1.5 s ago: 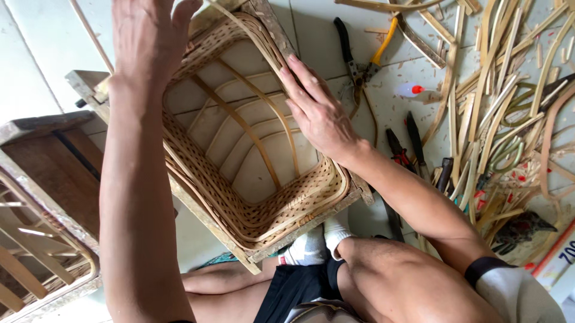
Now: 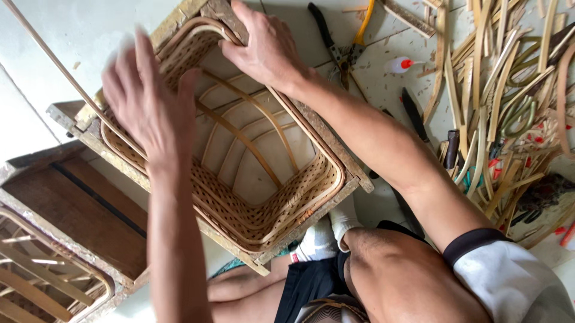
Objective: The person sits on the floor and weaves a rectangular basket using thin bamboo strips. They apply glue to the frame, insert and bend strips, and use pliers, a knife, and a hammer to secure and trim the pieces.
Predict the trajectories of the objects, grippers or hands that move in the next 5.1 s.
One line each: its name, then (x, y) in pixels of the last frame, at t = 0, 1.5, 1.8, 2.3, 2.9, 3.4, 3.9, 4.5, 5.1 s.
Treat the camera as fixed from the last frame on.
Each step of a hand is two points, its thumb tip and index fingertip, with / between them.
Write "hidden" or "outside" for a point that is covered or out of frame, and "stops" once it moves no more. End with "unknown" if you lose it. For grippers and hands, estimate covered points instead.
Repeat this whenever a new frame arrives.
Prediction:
long thin bamboo rim strip: (252, 247) (258, 242) (271, 229) (263, 240) (258, 238) (266, 238) (273, 238) stops
left hand: (189, 55)/(123, 22) (145, 123)/(75, 112) (142, 141)/(108, 124) (146, 154)/(108, 129) (157, 157)/(110, 136) (128, 133)/(90, 132) (133, 148)/(93, 141) (142, 139)/(78, 140) (144, 103)/(139, 84)
right hand: (227, 42)/(233, 4) (228, 123)/(227, 92) (261, 247)/(268, 235) (252, 199)/(245, 196) (122, 72)/(136, 66) (135, 79)/(150, 79) (163, 44)/(174, 52) (158, 48)/(178, 59) (204, 41)/outside

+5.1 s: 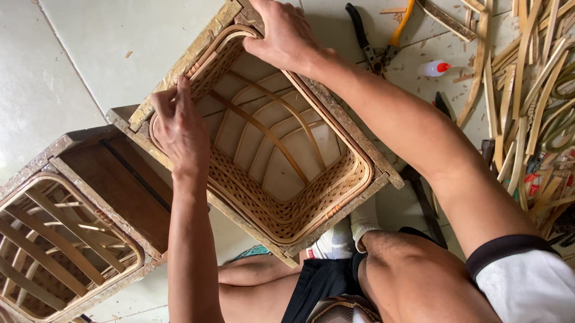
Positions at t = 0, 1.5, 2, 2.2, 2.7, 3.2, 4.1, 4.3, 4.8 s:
long thin bamboo rim strip: (296, 236) (309, 230) (312, 229) (313, 228) (313, 222) (313, 220) (314, 222) (311, 230) (309, 236)
left hand: (185, 92)/(183, 75) (189, 70)/(185, 73) (192, 81)/(184, 82) (189, 82)/(184, 77) (191, 73)/(187, 70) (196, 70)/(192, 68) (191, 80)/(187, 76) (185, 99)/(186, 88) (175, 111)/(177, 98)
right hand: (246, 37)/outside (344, 146)/(359, 87) (252, 32)/(262, 28) (262, 22)/(277, 27) (215, 64)/(209, 53) (212, 60)/(212, 55) (201, 71)/(210, 67) (193, 81)/(208, 83) (381, 38)/(348, 26)

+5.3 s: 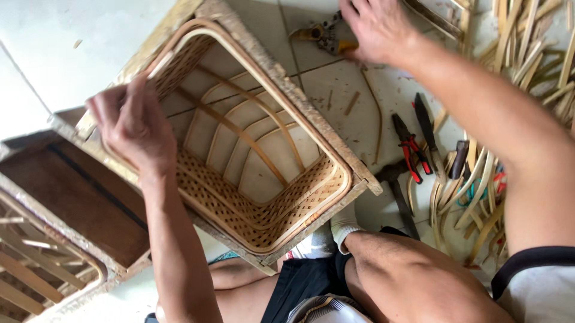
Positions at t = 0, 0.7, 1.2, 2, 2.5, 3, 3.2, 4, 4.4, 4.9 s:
long thin bamboo rim strip: (296, 226) (294, 225) (289, 227) (288, 229) (297, 227) (294, 207) (291, 204) (293, 207) (294, 202) (292, 197)
pruning shears with yellow and black handles: (312, 72) (243, 104) (236, 106) (221, 104) (356, 11) (329, 17) (316, 20) stops
left hand: (146, 84)/(150, 80) (156, 63)/(155, 49) (154, 68)/(156, 59) (151, 76)/(157, 67) (150, 78)/(163, 55) (177, 79)/(170, 73) (177, 81)/(163, 81) (178, 91)/(158, 86) (180, 98)/(172, 88) (182, 89)/(175, 82)

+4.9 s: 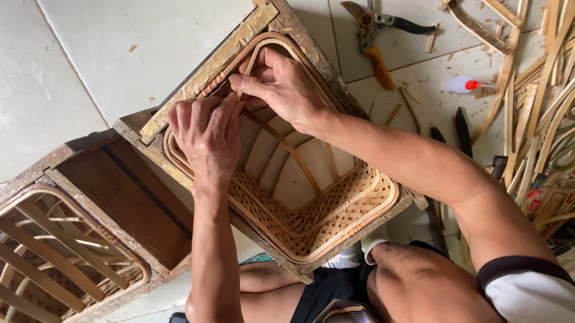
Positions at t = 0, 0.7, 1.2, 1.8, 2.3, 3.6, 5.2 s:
long thin bamboo rim strip: (340, 211) (333, 216) (343, 218) (347, 230) (342, 222) (351, 225) (356, 228)
dark metal hammer: (436, 224) (436, 224) (436, 224) (436, 224) (436, 224) (407, 240) (456, 197)
left hand: (238, 100)/(233, 93) (237, 87)/(238, 86) unknown
right hand: (235, 83)/(244, 70) (288, 183)/(292, 185) (332, 270)/(311, 248) (399, 201)/(410, 202) (408, 204)/(405, 201) (409, 243)/(398, 225) (430, 204)/(413, 172)

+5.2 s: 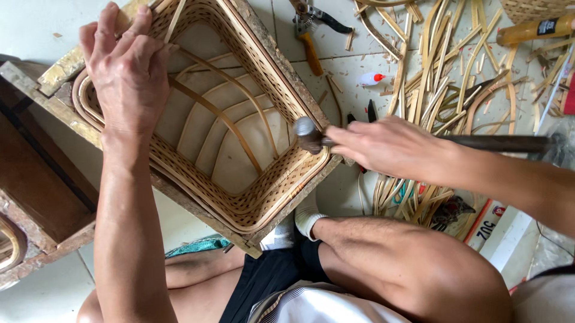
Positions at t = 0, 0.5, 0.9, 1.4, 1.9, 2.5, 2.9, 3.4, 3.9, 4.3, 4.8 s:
long thin bamboo rim strip: (283, 193) (279, 202) (279, 200) (278, 197) (279, 182) (275, 185) (276, 181) (273, 182) (271, 188) (261, 209) (245, 223)
dark metal hammer: (359, 139) (305, 170) (268, 201) (388, 154) (338, 184) (342, 192) stops
right hand: (342, 156)/(329, 133) (307, 184)/(294, 169) (270, 212)/(259, 193) (379, 156)/(376, 154) (328, 192)/(333, 185) (203, 66)/(197, 59) (163, 43)/(162, 47) (165, 45)/(161, 48) (179, 150)/(175, 148) (155, 188)/(159, 182) (152, 182)/(154, 180)

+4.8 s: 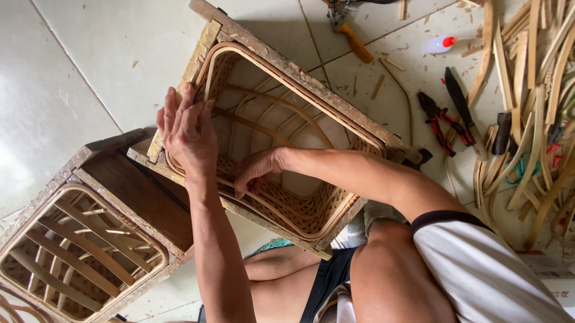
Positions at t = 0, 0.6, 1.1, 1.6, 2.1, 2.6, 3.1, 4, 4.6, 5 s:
long thin bamboo rim strip: (319, 224) (318, 229) (320, 229) (317, 238) (319, 223) (318, 219) (325, 220) (318, 212) (317, 215) (320, 227)
short flat bamboo strip: hidden hidden hidden hidden hidden hidden hidden (307, 123) (299, 126) (294, 115)
left hand: (207, 101)/(204, 104) (196, 99)/(195, 103) (196, 97)/(180, 83) (190, 101)/(180, 88) (181, 107)/(167, 98) (176, 111)/(167, 96) (185, 98)/(185, 85) (193, 93)/(181, 81) (192, 99)/(194, 82) (191, 116)/(162, 94)
right hand: (236, 195)/(239, 193) (227, 178)/(224, 176) (299, 92)/(272, 95) (294, 102)/(267, 108) outside unknown

